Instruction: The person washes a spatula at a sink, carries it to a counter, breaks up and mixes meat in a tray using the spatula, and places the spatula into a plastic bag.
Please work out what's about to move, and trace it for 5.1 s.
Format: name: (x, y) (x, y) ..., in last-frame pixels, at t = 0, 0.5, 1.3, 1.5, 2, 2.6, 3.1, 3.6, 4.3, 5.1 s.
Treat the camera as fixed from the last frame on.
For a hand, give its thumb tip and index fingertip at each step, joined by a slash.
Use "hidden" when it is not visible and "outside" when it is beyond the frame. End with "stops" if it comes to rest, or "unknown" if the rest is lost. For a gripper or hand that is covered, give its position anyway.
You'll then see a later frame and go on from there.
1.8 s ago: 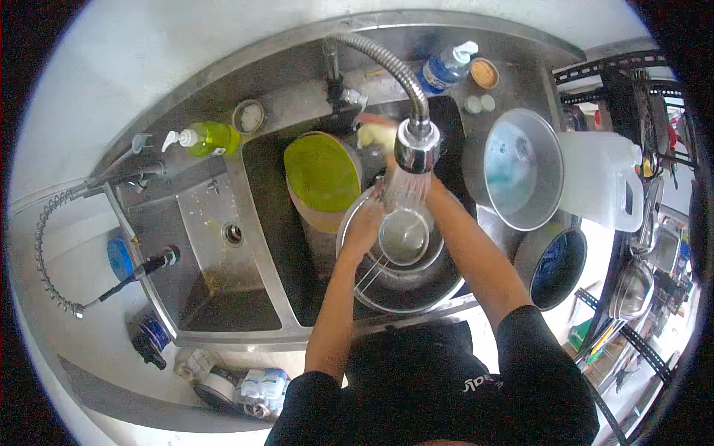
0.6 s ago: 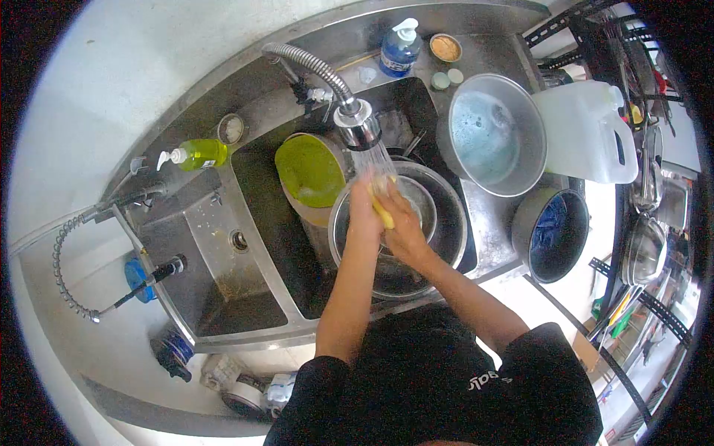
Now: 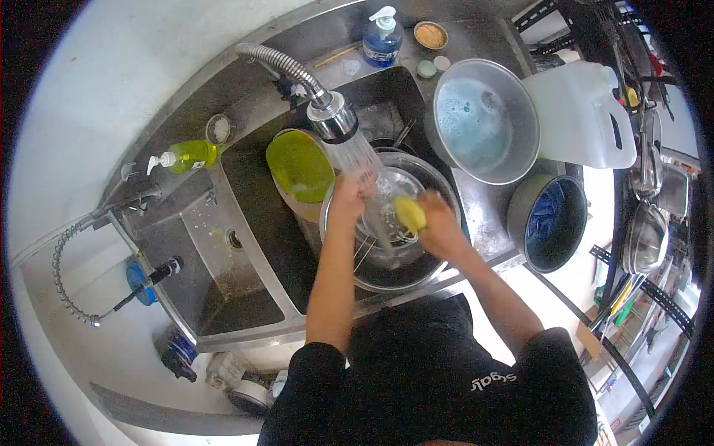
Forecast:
gray slotted spatula: (369, 201) (363, 205) (372, 165) (353, 148) (322, 163) (360, 166) (353, 163) (363, 172) (270, 207) (276, 232)
yellow sponge: (409, 214) (357, 174) (460, 125) stops
left hand: (361, 158)/(368, 160) (377, 194)/(376, 197) (369, 135)/(372, 124) (339, 114)/(344, 103) (330, 144)/(333, 140) (345, 127)/(322, 112) (348, 147)/(338, 140) (311, 141)/(318, 141) (262, 200)/(282, 196) (275, 227)/(288, 245)
right hand: (422, 218)/(412, 194) (345, 168)/(343, 154) (407, 155)/(411, 131) (355, 162)/(358, 155) (345, 171)/(348, 164) (377, 206)/(383, 196) (390, 216)/(385, 179) (410, 224)/(407, 193) (316, 79)/(320, 90) (351, 175)/(358, 170)

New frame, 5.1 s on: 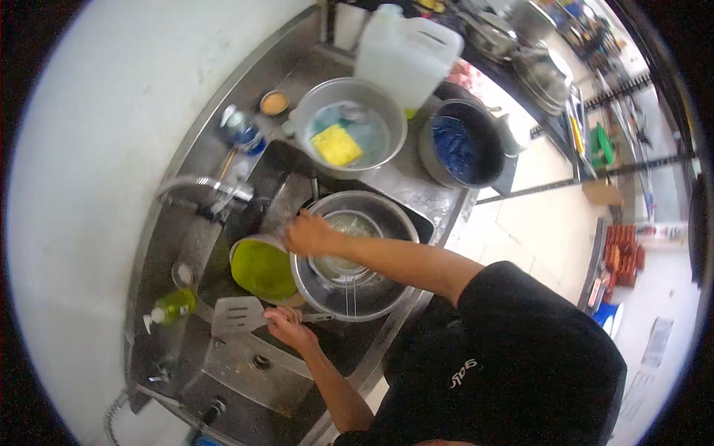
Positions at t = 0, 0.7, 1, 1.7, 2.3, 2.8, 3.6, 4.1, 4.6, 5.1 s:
gray slotted spatula: (266, 317) (556, 243) (582, 290) (641, 222) (645, 167) (593, 144) (588, 82) (582, 57) (595, 56) (599, 91)
left hand: (262, 312)/(283, 321) (574, 265)/(570, 260) (525, 256)/(517, 246) (544, 213)/(538, 209) (563, 138)/(558, 142) (553, 96)/(549, 97) unknown
right hand: (291, 241)/(295, 234) (557, 274)/(554, 265) (572, 305)/(568, 307) (642, 239)/(636, 238) (649, 173)/(646, 169) (595, 147)/(594, 152) unknown

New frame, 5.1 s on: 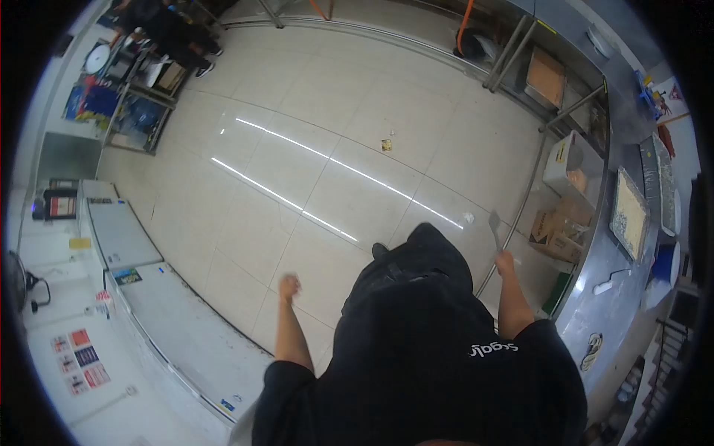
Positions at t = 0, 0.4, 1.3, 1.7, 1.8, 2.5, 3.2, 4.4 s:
gray slotted spatula: (498, 236) (496, 211) outside outside outside outside outside outside
left hand: (293, 275)/(296, 277) (296, 110)/(303, 117) outside outside outside stops
right hand: (499, 251)/(498, 250) (495, 216)/(493, 223) outside outside outside outside outside outside

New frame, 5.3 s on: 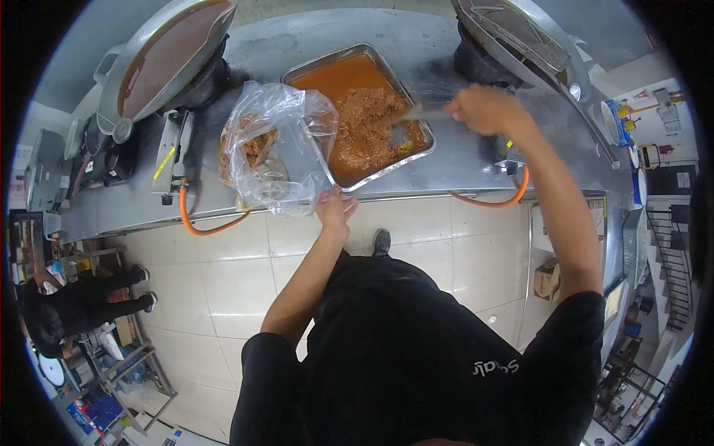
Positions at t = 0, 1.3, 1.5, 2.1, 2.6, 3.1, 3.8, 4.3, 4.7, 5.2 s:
gray slotted spatula: (418, 114) (438, 172) (432, 165) (419, 116) (415, 96) (398, 106) (407, 127) (383, 87) (397, 107) (415, 135)
metal tray of meat in sauce: (358, 116) (394, 112) (390, 112) (379, 112) (372, 112) (372, 112) (379, 136) (374, 130) (386, 129) (393, 134)
left hand: (337, 187)/(334, 188) (367, 173)/(344, 149) (367, 178)/(343, 150) (368, 178)/(340, 153) (356, 168)/(321, 151) (321, 156)/(273, 138) (321, 143)/(316, 142) (323, 128)/(315, 122) (337, 121)/(329, 112) (346, 118)/(337, 109)
right hand: (461, 116)/(452, 110) (474, 204)/(462, 184) (465, 201)/(456, 177) (444, 127)/(435, 120) (445, 93)/(438, 91) (430, 126)/(421, 122) (441, 141)/(431, 132) (404, 100)/(403, 100) (424, 124)/(420, 119) (447, 163)/(435, 146)

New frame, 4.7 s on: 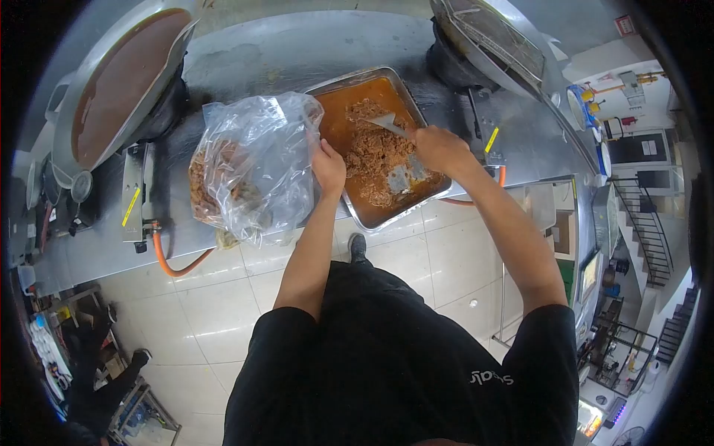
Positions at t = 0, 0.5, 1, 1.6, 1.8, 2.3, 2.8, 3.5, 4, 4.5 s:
gray slotted spatula: (393, 126) (417, 158) (457, 187) (431, 229) (427, 232) (412, 211) (409, 177) (412, 169) (412, 162) (431, 188)
metal tray of meat in sauce: (378, 147) (385, 152) (389, 155) (388, 155) (391, 155) (395, 152) (393, 149) stops
left hand: (325, 141)/(314, 132) (335, 138)/(322, 127) (336, 137)/(322, 126) (336, 137)/(323, 127) (339, 134)/(325, 122) (341, 132)/(327, 120) (339, 133)/(324, 122) (334, 136)/(320, 124) stops
right hand: (424, 145)/(416, 138) (452, 187)/(437, 169) (497, 205)/(485, 193) (472, 261)/(453, 238) (464, 269)/(450, 241) (441, 252)/(429, 222) (431, 197)/(424, 180) (447, 193)/(443, 204) (435, 188)/(436, 200) (460, 212)/(460, 223)

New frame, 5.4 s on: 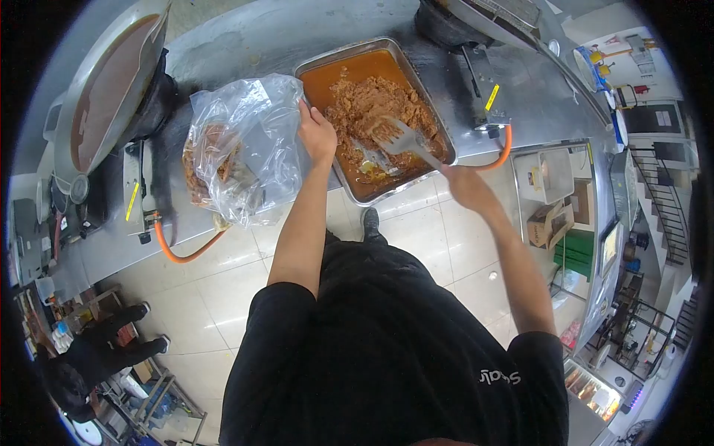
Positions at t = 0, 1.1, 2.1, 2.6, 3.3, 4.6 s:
gray slotted spatula: (417, 149) (439, 135) (400, 209) (376, 186) (384, 137) (431, 137)
right hand: (446, 169)/(447, 175) (496, 154)/(493, 146) (445, 242)/(426, 218) (404, 231)/(395, 199) (411, 171)/(400, 168) (479, 161)/(477, 159)

